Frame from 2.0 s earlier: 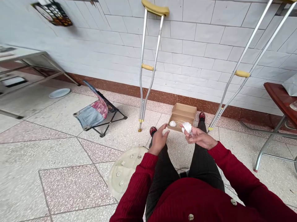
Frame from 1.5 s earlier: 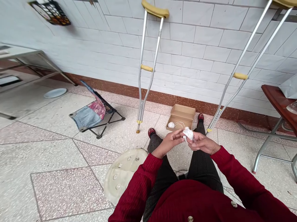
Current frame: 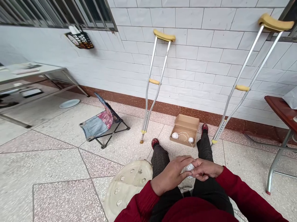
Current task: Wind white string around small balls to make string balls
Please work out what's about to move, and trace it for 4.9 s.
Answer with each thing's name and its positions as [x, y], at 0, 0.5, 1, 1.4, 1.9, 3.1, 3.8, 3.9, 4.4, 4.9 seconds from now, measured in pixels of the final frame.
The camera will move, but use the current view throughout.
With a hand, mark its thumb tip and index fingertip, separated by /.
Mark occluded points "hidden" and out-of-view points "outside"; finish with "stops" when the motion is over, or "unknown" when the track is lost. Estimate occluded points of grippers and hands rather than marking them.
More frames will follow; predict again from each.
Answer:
white string ball: [189, 166] [189, 170] [192, 164] [194, 148] [185, 172] [190, 168] [194, 149] [193, 150] [192, 168] [189, 187]
left hand: [192, 175]/[197, 162] [189, 170]/[191, 171] [186, 169]/[187, 172] [193, 157]/[193, 168] [187, 159]/[183, 167] [187, 172]/[184, 180] [189, 179]/[186, 191] [188, 180]/[183, 190] [191, 174]/[188, 184] [187, 171]/[184, 179]
right hand: [192, 176]/[193, 176] [191, 172]/[191, 171] [195, 162]/[194, 162] [196, 149]/[198, 149] [189, 174]/[188, 177] [191, 169]/[191, 170] [195, 151]/[196, 151] [194, 152]/[194, 152] [195, 170]/[196, 170] [193, 190]/[192, 187]

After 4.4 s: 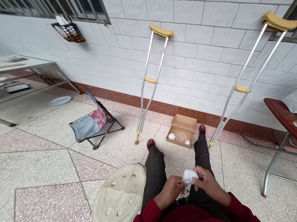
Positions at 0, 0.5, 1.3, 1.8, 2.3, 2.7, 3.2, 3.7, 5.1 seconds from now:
white string ball: [189, 177] [185, 198] [194, 173] [191, 182] [186, 196] [195, 165] [194, 163] [194, 178] [195, 167]
left hand: [187, 183]/[184, 194] [183, 179]/[179, 189] [188, 197]/[183, 205] [188, 184]/[184, 195] [184, 180]/[180, 189] [190, 194]/[184, 203] [193, 188]/[190, 199] [191, 180]/[188, 192] [191, 189]/[186, 200]
right hand: [191, 179]/[193, 179] [189, 202]/[188, 198] [198, 174]/[196, 173] [195, 186]/[194, 182] [192, 199]/[189, 191] [197, 168]/[196, 162] [197, 165]/[199, 161] [197, 182]/[197, 175] [197, 170]/[198, 165]

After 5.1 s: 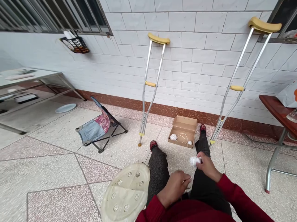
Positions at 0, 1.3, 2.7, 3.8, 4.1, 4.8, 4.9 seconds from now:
white string ball: [194, 161] [194, 151] [187, 186] [191, 167] [192, 171] [196, 167] [196, 157]
left hand: [191, 180]/[186, 190] [190, 182]/[186, 191] [187, 171]/[183, 180] [187, 177]/[185, 184] [188, 170]/[185, 180] [189, 174]/[188, 184] [190, 179]/[188, 189]
right hand: [196, 164]/[197, 159] [195, 157]/[197, 152] [191, 191]/[190, 182] [192, 170]/[194, 166] [193, 176]/[194, 170] [197, 171]/[195, 160] [196, 160]/[195, 150]

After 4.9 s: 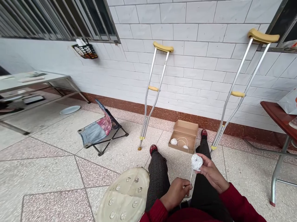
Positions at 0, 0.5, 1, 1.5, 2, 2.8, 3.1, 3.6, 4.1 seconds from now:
white string ball: [197, 162] [191, 187] [192, 164] [198, 167] [187, 200] [192, 179] [195, 165] [197, 164] [188, 193]
left hand: [191, 186]/[188, 196] [189, 175]/[186, 184] [190, 184]/[186, 192] [191, 186]/[188, 196] [184, 184]/[183, 189] [188, 174]/[186, 184] [192, 185]/[188, 194] [193, 183]/[189, 195] [187, 180]/[185, 186]
right hand: [198, 165]/[196, 155] [192, 198]/[190, 185] [195, 169]/[194, 163] [198, 171]/[200, 165] [192, 209]/[188, 198] [194, 188]/[193, 176] [197, 173]/[196, 164] [197, 167]/[199, 164] [193, 203]/[189, 193]

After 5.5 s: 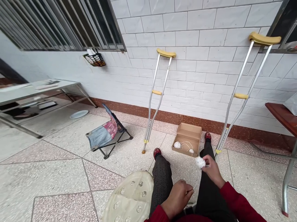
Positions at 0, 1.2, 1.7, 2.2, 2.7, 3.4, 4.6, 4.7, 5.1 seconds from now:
white string ball: [200, 163] [195, 173] [197, 183] [201, 161] [198, 176] [199, 175] [195, 178] [191, 193] [202, 161]
left hand: [193, 189]/[188, 198] [195, 157]/[199, 160] [193, 181]/[192, 188] [199, 190]/[196, 199] [192, 175]/[190, 184] [191, 178]/[190, 188] [191, 184]/[191, 190] [190, 178]/[188, 185] [197, 187]/[196, 198]
right hand: [201, 168]/[202, 163] [197, 183]/[194, 170] [200, 187]/[195, 180] [202, 166]/[202, 158] [199, 184]/[197, 172] [200, 181]/[198, 167] [200, 184]/[197, 176] [194, 201]/[193, 190] [204, 167]/[205, 160]

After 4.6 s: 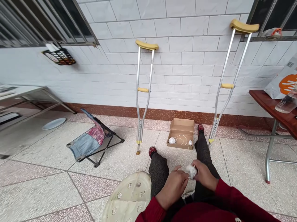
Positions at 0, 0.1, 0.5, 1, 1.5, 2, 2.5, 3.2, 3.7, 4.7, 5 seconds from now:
white string ball: [191, 171] [188, 186] [196, 154] [193, 177] [189, 184] [197, 153] [195, 168] [197, 161] [191, 191] [198, 175] [196, 154]
left hand: [187, 178]/[188, 184] [185, 172]/[185, 180] [193, 179]/[193, 190] [187, 168]/[187, 176] [186, 176]/[186, 182] [194, 183]/[190, 193] [191, 174]/[190, 185] [190, 176]/[187, 188] [188, 172]/[185, 181] [190, 171]/[187, 182] [191, 185]/[187, 195]
right hand: [196, 176]/[193, 169] [192, 192]/[189, 183] [198, 160]/[198, 152] [195, 186]/[193, 173] [195, 187]/[189, 179] [198, 156]/[198, 150] [197, 175]/[196, 160] [198, 166]/[196, 159] [195, 198]/[191, 185] [200, 181]/[195, 171] [196, 159]/[196, 151]

